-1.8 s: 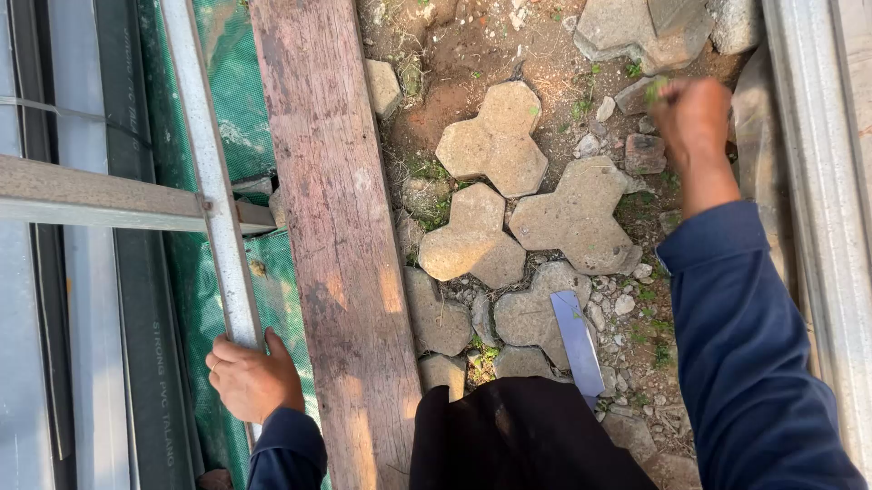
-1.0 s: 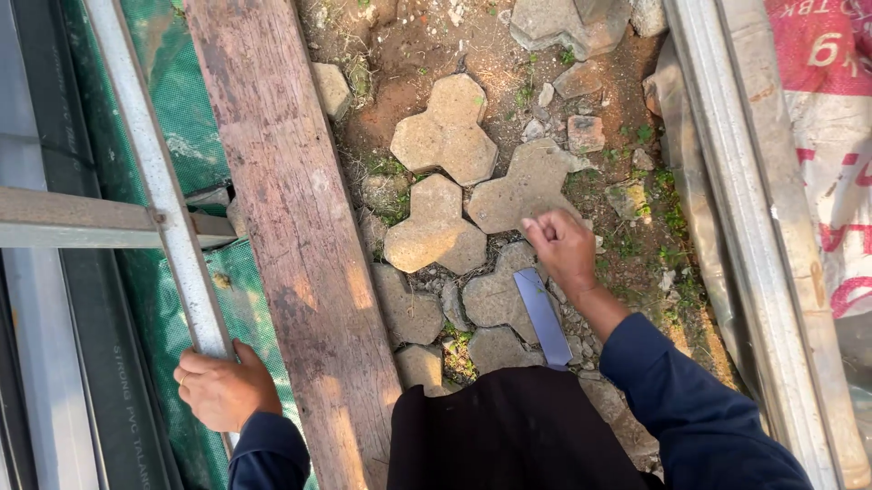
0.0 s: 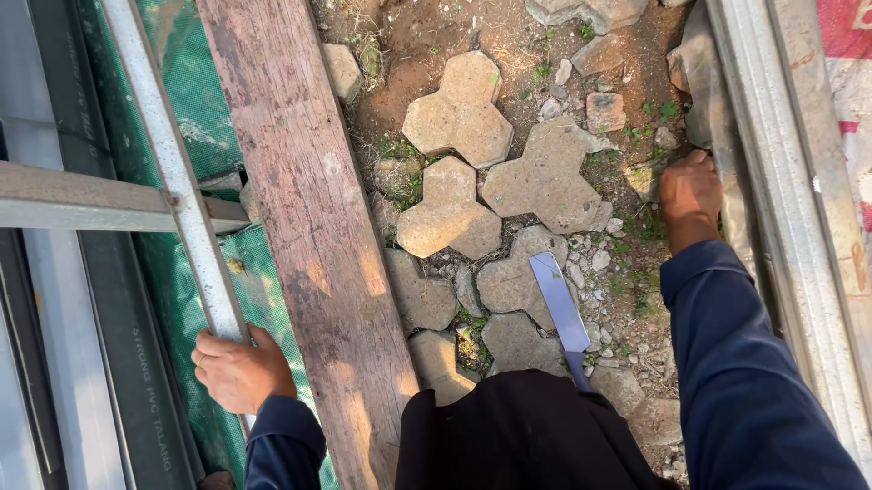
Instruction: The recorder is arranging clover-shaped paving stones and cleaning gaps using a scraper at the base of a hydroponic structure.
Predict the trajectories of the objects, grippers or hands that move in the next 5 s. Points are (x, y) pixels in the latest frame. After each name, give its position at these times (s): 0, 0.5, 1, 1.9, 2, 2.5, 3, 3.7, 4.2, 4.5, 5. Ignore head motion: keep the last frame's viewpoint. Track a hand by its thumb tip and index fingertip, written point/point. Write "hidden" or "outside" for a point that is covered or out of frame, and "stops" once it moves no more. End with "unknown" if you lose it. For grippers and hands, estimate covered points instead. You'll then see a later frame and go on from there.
right hand: (678, 173)/(694, 159) (650, 198)/(637, 183) (690, 180)/(703, 155) (570, 86)/(609, 14) (585, 116)/(604, 64) (689, 192)/(700, 184) (636, 226)/(648, 198) (618, 227)/(620, 202) (620, 272)/(610, 263) (617, 292)/(616, 299) (702, 261)/(703, 255)

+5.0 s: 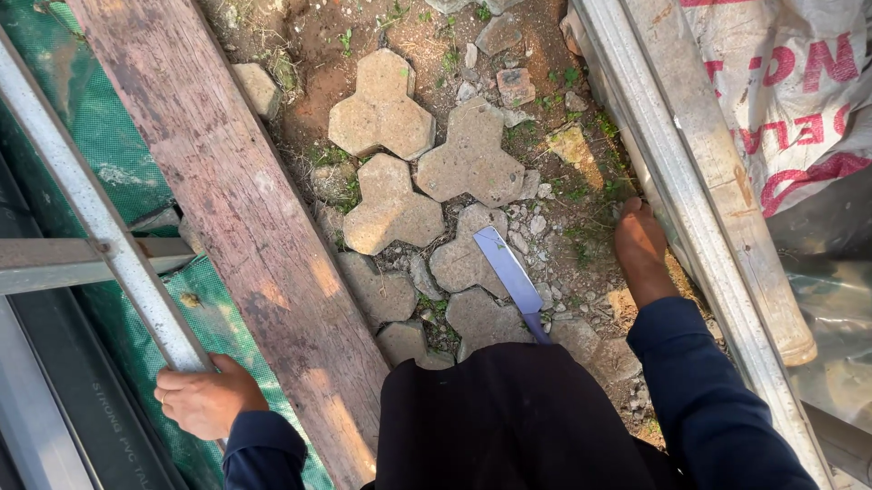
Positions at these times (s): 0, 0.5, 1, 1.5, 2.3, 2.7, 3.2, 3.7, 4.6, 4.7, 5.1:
right hand: (634, 208)/(635, 203) (537, 283)/(539, 281) outside (543, 319)/(541, 295) (597, 236)/(597, 237) (574, 253)/(585, 250) (636, 215)/(641, 200) (615, 258)/(613, 262) (612, 235)/(617, 242) (602, 212)/(608, 218) (593, 191)/(605, 201)

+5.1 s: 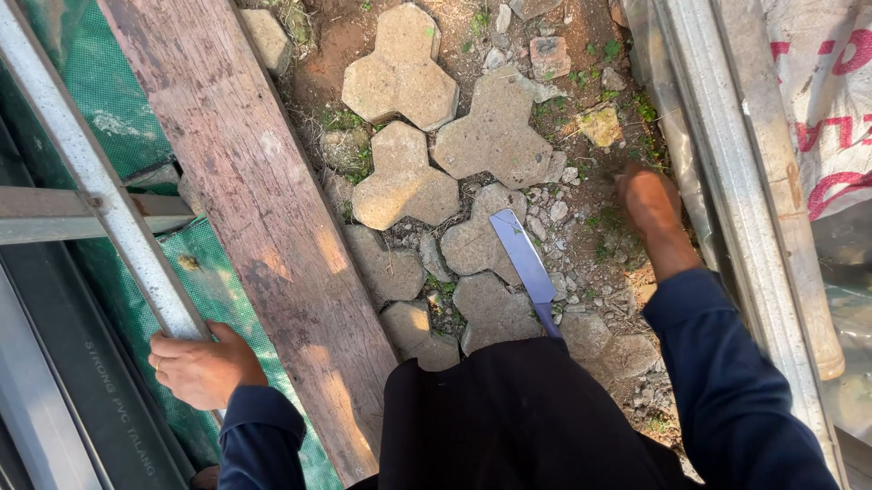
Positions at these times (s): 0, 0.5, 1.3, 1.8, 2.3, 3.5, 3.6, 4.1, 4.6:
right hand: (620, 178)/(631, 189) (641, 228)/(664, 239) (480, 26)/(489, 43) (518, 183)/(526, 180) (648, 197)/(635, 158) (618, 223)/(613, 224) (600, 204)/(616, 221) (599, 217)/(614, 232) (508, 107)/(529, 132)

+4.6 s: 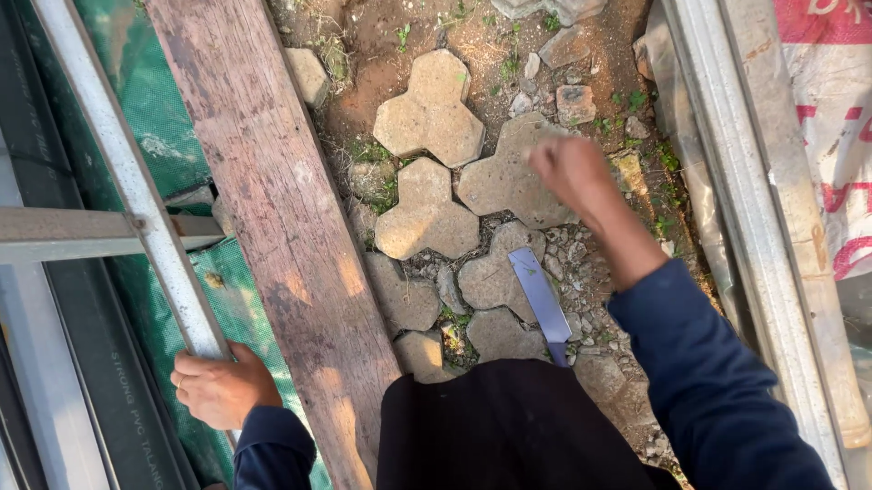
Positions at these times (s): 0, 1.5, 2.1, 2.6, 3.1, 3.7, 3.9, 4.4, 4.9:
blue-purple scraper knife: (541, 298) (541, 298) (541, 298) (541, 298) (541, 298) (541, 298) (541, 298) (547, 299) (527, 321)
right hand: (534, 156)/(553, 181) (567, 76)/(563, 42) (588, 330)/(590, 318) (670, 311)/(674, 277) (619, 338)/(612, 337) (623, 279)/(614, 278) (574, 132)/(580, 106) (561, 385)/(564, 338) (572, 375)/(570, 346)

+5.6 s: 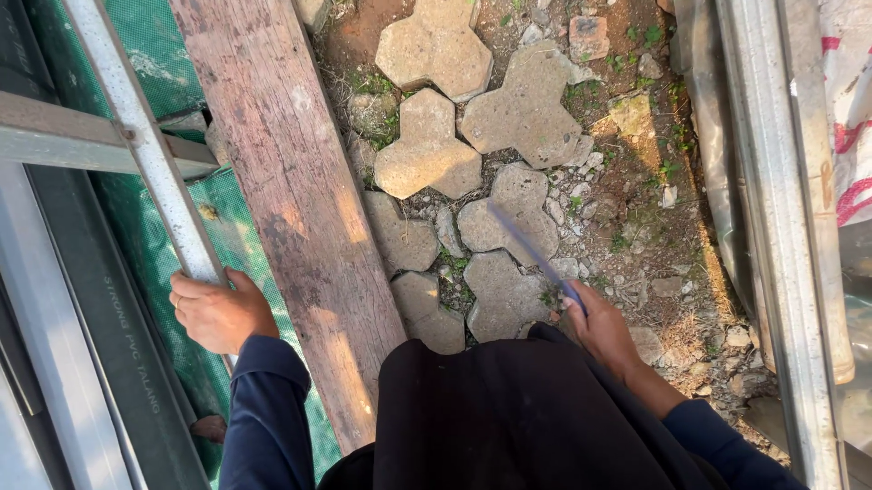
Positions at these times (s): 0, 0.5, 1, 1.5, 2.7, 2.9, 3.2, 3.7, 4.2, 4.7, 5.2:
blue-purple scraper knife: (533, 252) (556, 171) (597, 100) (610, 178) (593, 153) stops
tan clover-shaped paving stone: (437, 41) (437, 41) (437, 41) (437, 41) (430, 37) (432, 40) (430, 37) (378, 14) (386, 15) stops
left hand: (227, 271)/(178, 275) (226, 272)/(175, 278) (229, 272)/(175, 277) (225, 269)/(158, 273) (228, 274)/(152, 274) (225, 274)/(150, 274) (227, 275)/(155, 274) (223, 274)/(169, 270) (231, 272)/(173, 268) (234, 279)/(164, 275) (237, 276)/(156, 271)
right hand: (567, 300)/(566, 281) (582, 233)/(586, 212) (598, 171)/(598, 153) (612, 251)/(638, 211) (456, 110)/(460, 45) (431, 90)/(455, 10) (432, 90)/(451, 12) (396, 60)/outside (508, 54)/outside (512, 163)/(541, 80) (533, 153)/(570, 87)

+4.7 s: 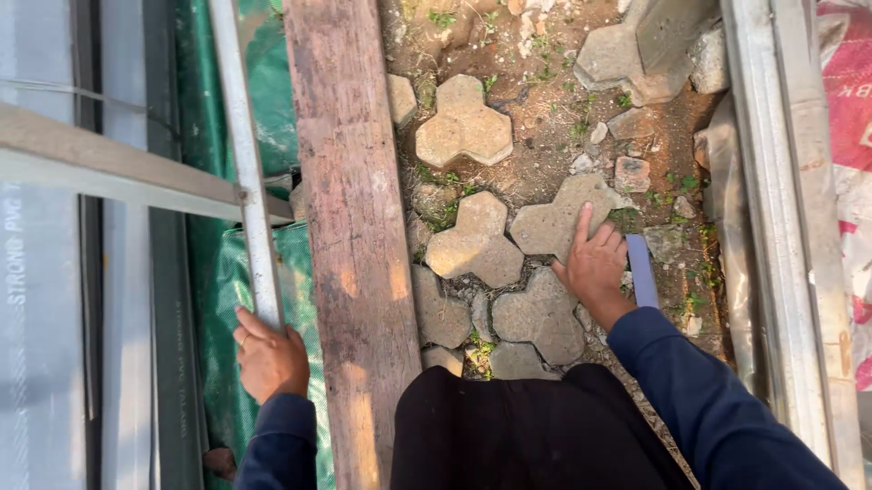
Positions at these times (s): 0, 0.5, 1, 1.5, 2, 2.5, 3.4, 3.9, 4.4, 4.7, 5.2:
blue-purple scraper knife: (643, 275) (643, 275) (643, 275) (643, 275) (643, 275) (643, 275) (646, 296) (544, 237) (563, 252) (614, 245) (556, 268)
grey-tan pitted clover-shaped paving stone: (565, 220) (574, 238) (373, 262) (369, 278) stops
small pale stone fragment: hidden hidden (570, 217) (570, 217) (557, 220) (469, 294) (458, 288) stops
right hand: (551, 264)/(590, 202) (575, 265)/(616, 213) (383, 309)/(396, 233) (565, 237)/(573, 207) (563, 234)/(570, 215) (473, 303)/(476, 266) (651, 356)/(671, 332) (579, 278)/(557, 245) (591, 291)/(591, 265) (647, 298)/(636, 251) (614, 310)/(585, 264)

